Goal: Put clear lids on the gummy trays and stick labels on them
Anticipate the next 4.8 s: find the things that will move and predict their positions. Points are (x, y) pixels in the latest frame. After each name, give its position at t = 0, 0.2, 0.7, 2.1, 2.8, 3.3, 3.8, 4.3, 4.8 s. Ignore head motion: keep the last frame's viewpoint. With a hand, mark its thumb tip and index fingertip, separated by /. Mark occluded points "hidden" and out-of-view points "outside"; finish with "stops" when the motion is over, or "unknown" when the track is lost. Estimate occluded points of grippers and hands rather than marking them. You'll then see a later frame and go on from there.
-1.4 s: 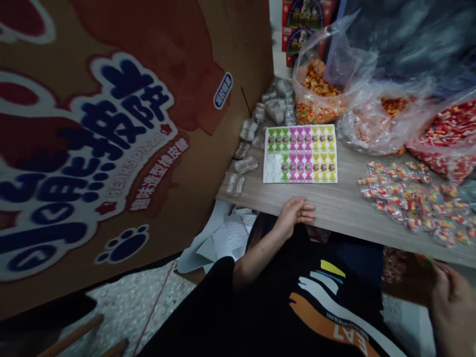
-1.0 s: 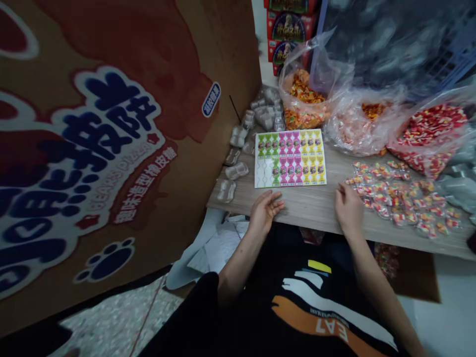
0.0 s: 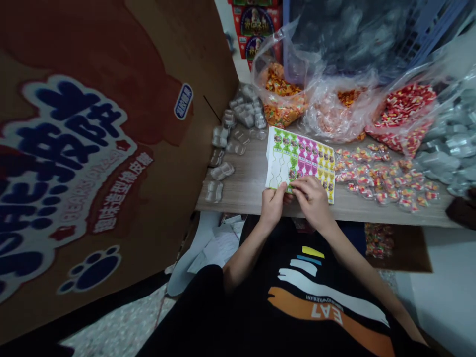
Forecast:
colourful sticker label sheet: (300, 164) (305, 165) (303, 163) (294, 164) (295, 164) (292, 162) (280, 161) stops
green sticker label: (292, 176) (299, 176) (296, 175) (289, 176) (286, 177) (326, 174) (386, 171) (345, 194) (348, 200)
pink sticker label: (300, 175) (306, 175) (304, 175) (299, 185) (292, 176) (288, 172) (272, 172) stops
left hand: (287, 179)/(290, 197) (295, 184)/(296, 203) (296, 184)/(293, 206) (287, 185)/(285, 206) (283, 183)/(286, 201) (267, 177)/(270, 188) (266, 186)/(255, 178) (342, 184)/(333, 189) (337, 183)/(329, 190)
right hand: (301, 186)/(293, 183) (302, 186)/(295, 189) (300, 189)/(294, 194) (293, 169)/(294, 175) (293, 183)/(291, 187) (325, 114)/(317, 117) (389, 179)/(382, 172) (355, 216)/(345, 209) (361, 220)/(351, 213)

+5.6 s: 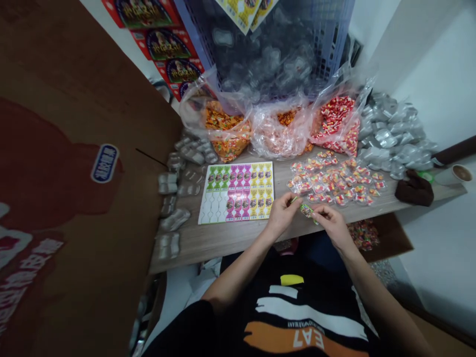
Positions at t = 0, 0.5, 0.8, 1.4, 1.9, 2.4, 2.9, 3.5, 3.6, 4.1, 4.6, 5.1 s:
green sticker label: (307, 210) (329, 205) (327, 196) (316, 204) (298, 216) (296, 216) (295, 215) (290, 215) (290, 216) (285, 214) (279, 214) (276, 213)
small clear tray of gummies: (295, 184) (295, 184) (293, 172) (286, 222) (288, 229) (288, 226) (288, 226) (284, 226) (284, 226) (278, 223) (272, 220) (267, 225)
left hand: (303, 198)/(300, 206) (311, 184)/(301, 170) (307, 184)/(307, 173) (297, 209)/(293, 203) (302, 223)/(299, 219) (302, 223)/(300, 221) (299, 224)/(296, 222) (295, 224)/(293, 223) (294, 224)/(292, 223) (291, 217)/(288, 219) (282, 214)/(284, 212) (281, 210)/(283, 221)
right hand: (312, 212)/(313, 216) (334, 212)/(334, 215) (330, 203)/(332, 206) (321, 211)/(323, 215) (303, 222)/(307, 225) (302, 221)/(306, 224) (300, 220)/(304, 225) (296, 220)/(301, 225) (295, 220)/(300, 225) (291, 219)/(295, 224) (290, 216)/(295, 219) (285, 214)/(289, 222)

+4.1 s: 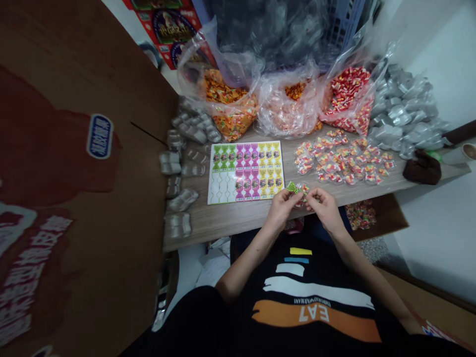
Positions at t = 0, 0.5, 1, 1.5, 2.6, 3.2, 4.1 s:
green sticker label: (298, 191) (292, 191) (290, 191) (300, 189) (294, 190) (301, 192) (292, 199)
small clear tray of gummies: (303, 195) (300, 192) (298, 196) (299, 194) (293, 193) (294, 192) (292, 200)
left hand: (305, 194)/(301, 197) (297, 191)/(298, 190) (295, 187)/(296, 198) (292, 192)/(292, 189) (291, 189)/(292, 195) (294, 189)/(297, 194) (292, 194)/(291, 192)
right hand: (304, 196)/(307, 202) (303, 194)/(308, 197) (300, 191)/(302, 199) (301, 193)/(301, 199) (295, 193)/(302, 195) (291, 197)/(296, 198) (290, 205)/(296, 204)

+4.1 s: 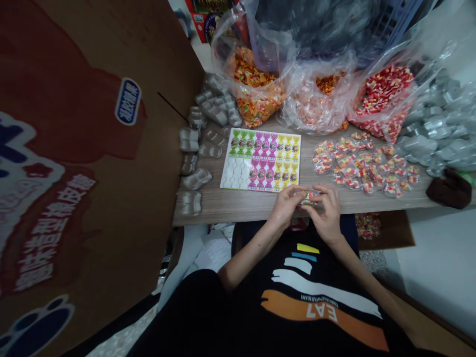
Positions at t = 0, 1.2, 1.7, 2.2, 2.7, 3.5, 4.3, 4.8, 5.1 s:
colourful sticker label sheet: (262, 160) (262, 160) (262, 160) (266, 157) (270, 164) (272, 161) (271, 163) (254, 162) (254, 162)
green sticker label: (308, 197) (313, 207) hidden hidden hidden hidden hidden hidden hidden
small clear tray of gummies: (308, 198) (313, 207) hidden hidden hidden hidden hidden hidden hidden
pink sticker label: (254, 174) (254, 174) (254, 174) (262, 170) (271, 178) (274, 175) hidden hidden (306, 185)
left hand: (310, 193)/(308, 191) (315, 193)/(314, 189) (255, 197)/(253, 194) (257, 176)/(258, 188) (269, 185)/(272, 202) (273, 186)/(278, 202) (253, 186)/(257, 200) (281, 181)/(284, 194) (305, 177)/(297, 186)
right hand: (305, 204)/(311, 203) (316, 198)/(315, 201) (365, 207)/(362, 203) (293, 189)/(280, 178) (273, 191)/(271, 196) (279, 189)/(278, 195) (297, 122)/(295, 125) (327, 184)/(321, 180) (319, 204)/(311, 200)

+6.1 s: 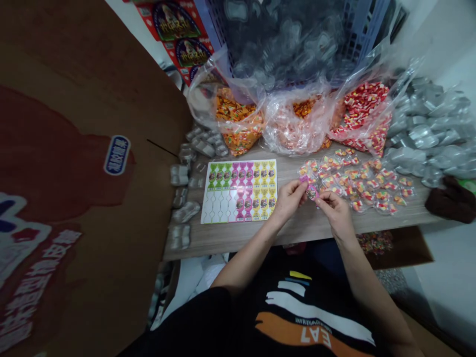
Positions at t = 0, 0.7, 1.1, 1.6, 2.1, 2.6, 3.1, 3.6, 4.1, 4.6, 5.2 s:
pink sticker label: (312, 189) (331, 192) (310, 204) (289, 215) (290, 213) (287, 214) (285, 214) (280, 214) (276, 215) (280, 220) (285, 224)
small clear tray of gummies: (308, 170) (295, 170) (291, 210) (294, 221) (294, 220) (292, 219) (289, 220) (286, 218) (282, 215) (284, 220) (282, 221)
left hand: (309, 182)/(305, 196) (300, 169)/(295, 174) (297, 206)/(293, 201) (293, 220)/(292, 217) (292, 222)/(291, 218) (290, 223)/(288, 221) (286, 223)/(285, 219) (285, 219)/(285, 216) (276, 214)/(279, 216) (277, 216)/(265, 206) (272, 217)/(277, 219)
right hand: (316, 198)/(316, 200) (333, 202)/(335, 205) (315, 213)/(319, 214) (295, 225)/(300, 227) (295, 223)/(300, 225) (293, 222)/(299, 223) (289, 219)/(295, 223) (283, 218)/(291, 222) (284, 219)/(294, 210) (284, 214)/(285, 216) (281, 217)/(286, 223)

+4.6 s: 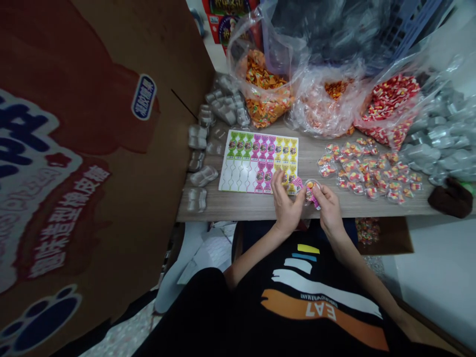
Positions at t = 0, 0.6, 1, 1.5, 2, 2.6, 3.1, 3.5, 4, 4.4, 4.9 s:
colourful sticker label sheet: (260, 162) (260, 162) (260, 162) (260, 162) (260, 162) (260, 162) (260, 162) (260, 162) (260, 162) (268, 157) (272, 164)
pink sticker label: (307, 191) (312, 195) (315, 190) (304, 193) (309, 193) (309, 192) (308, 201) (349, 218) hidden hidden hidden
small clear tray of gummies: (310, 192) (309, 193) (306, 188) (305, 193) (307, 193) (308, 193) (306, 200) (347, 215) hidden hidden hidden
left hand: (304, 187)/(293, 177) (300, 188)/(303, 191) (305, 188)/(305, 190) (303, 184)/(306, 184) (303, 187)/(303, 187) (305, 188)/(305, 187) (308, 193)/(310, 192) (298, 208)/(299, 198) (251, 187)/(250, 188) (275, 178)/(273, 185) (284, 194)/(288, 202)
right hand: (314, 186)/(310, 190) (312, 188)/(311, 195) (309, 191)/(313, 186) (309, 197)/(307, 197) (305, 200)/(305, 194) (302, 197)/(311, 186) (311, 191)/(311, 200) (353, 212)/(352, 216) (305, 198)/(303, 184) (295, 189)/(286, 179) (290, 193)/(286, 197)

